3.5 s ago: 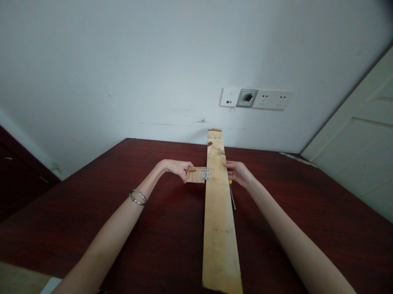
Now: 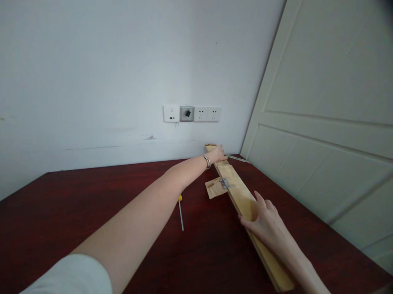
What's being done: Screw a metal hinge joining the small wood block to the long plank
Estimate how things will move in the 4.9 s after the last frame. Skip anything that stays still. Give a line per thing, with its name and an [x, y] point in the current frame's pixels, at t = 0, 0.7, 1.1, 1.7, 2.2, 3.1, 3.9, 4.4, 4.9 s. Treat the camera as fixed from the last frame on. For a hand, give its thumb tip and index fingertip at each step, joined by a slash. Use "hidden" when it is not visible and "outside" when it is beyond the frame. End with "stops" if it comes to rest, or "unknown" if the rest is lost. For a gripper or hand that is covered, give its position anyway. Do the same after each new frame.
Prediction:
black and yellow screwdriver: [180, 200] [180, 200] [180, 200] [180, 200] [180, 200] [180, 198] [208, 171] [208, 171] [204, 165]
left hand: [219, 158]/[222, 160] [221, 168]/[223, 169] [222, 168]/[224, 169] [217, 167]/[223, 168] [185, 158]/[192, 154] [133, 182]/[137, 177] stops
right hand: [243, 213]/[256, 192] [243, 219]/[253, 200] [243, 218]/[254, 199] [243, 217]/[254, 200] [243, 216]/[256, 199] [176, 197]/[182, 195] [203, 170]/[208, 169] [203, 169]/[206, 168] [199, 168]/[204, 169]

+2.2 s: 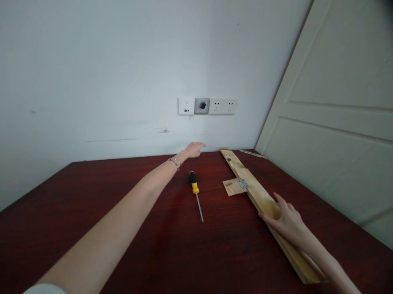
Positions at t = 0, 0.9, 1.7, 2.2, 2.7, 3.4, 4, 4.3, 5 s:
black and yellow screwdriver: [196, 190] [195, 191] [221, 165] [221, 164] [217, 159] [221, 163] stops
left hand: [198, 151]/[205, 147] [149, 173]/[152, 169] [149, 174]/[152, 170] [148, 174]/[152, 170] [149, 174]/[152, 171] [148, 181]/[151, 176] [147, 182]/[150, 176] [148, 180]/[150, 176] [230, 193]/[225, 179]
right hand: [262, 210]/[276, 194] [192, 189]/[198, 187] [217, 164]/[221, 163] [216, 162]/[220, 162] [213, 161]/[218, 162] [182, 183]/[184, 178] [182, 183]/[183, 179] [198, 177]/[199, 166] [266, 213]/[280, 195]

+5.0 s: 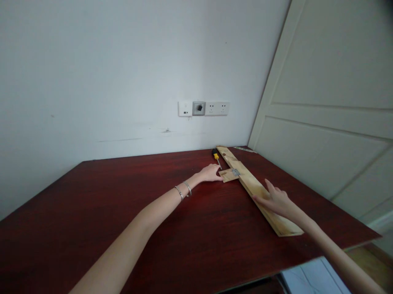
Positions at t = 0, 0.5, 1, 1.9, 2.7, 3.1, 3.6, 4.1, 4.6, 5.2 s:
long wooden plank with hinged block: [249, 181] [250, 182] [249, 179] [186, 193] stops
left hand: [225, 180]/[221, 170] [232, 182]/[228, 173] [227, 177]/[226, 163] [160, 197]/[166, 181] stops
right hand: [255, 194]/[266, 180] [253, 196]/[265, 179] [253, 195]/[263, 180] [181, 219]/[198, 198] [180, 218]/[197, 200] [180, 218]/[196, 201] [180, 218]/[196, 199] [181, 216]/[196, 198] [203, 181]/[208, 170] [214, 154]/[219, 153]

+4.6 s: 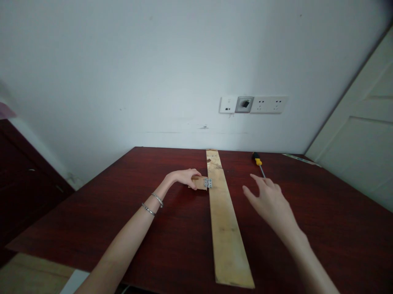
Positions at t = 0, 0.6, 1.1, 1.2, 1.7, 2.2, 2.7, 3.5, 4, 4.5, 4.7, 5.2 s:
black and yellow screwdriver: [259, 163] [259, 163] [259, 163] [260, 163] [243, 146] [221, 149] [215, 154] [212, 158] stops
right hand: [245, 186]/[251, 175] [256, 157]/[262, 157] [254, 160]/[260, 159] [254, 159]/[260, 159] [242, 140]/[243, 143] [221, 146]/[221, 144] [214, 150]/[215, 148] [211, 154]/[213, 152] stops

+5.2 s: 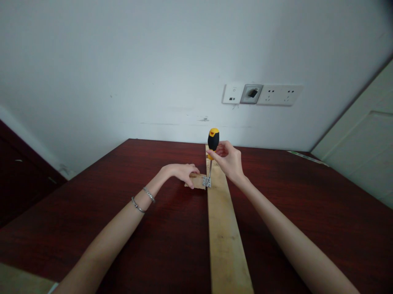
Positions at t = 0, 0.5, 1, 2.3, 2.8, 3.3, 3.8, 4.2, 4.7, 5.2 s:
right hand: [208, 151]/[215, 147] [209, 152]/[214, 148] [212, 152]/[214, 148] [211, 147]/[219, 130] [215, 147]/[214, 129] [214, 146]/[212, 128] [213, 147]/[210, 129] [214, 145]/[212, 127] [214, 145]/[212, 126] [216, 145]/[212, 130]

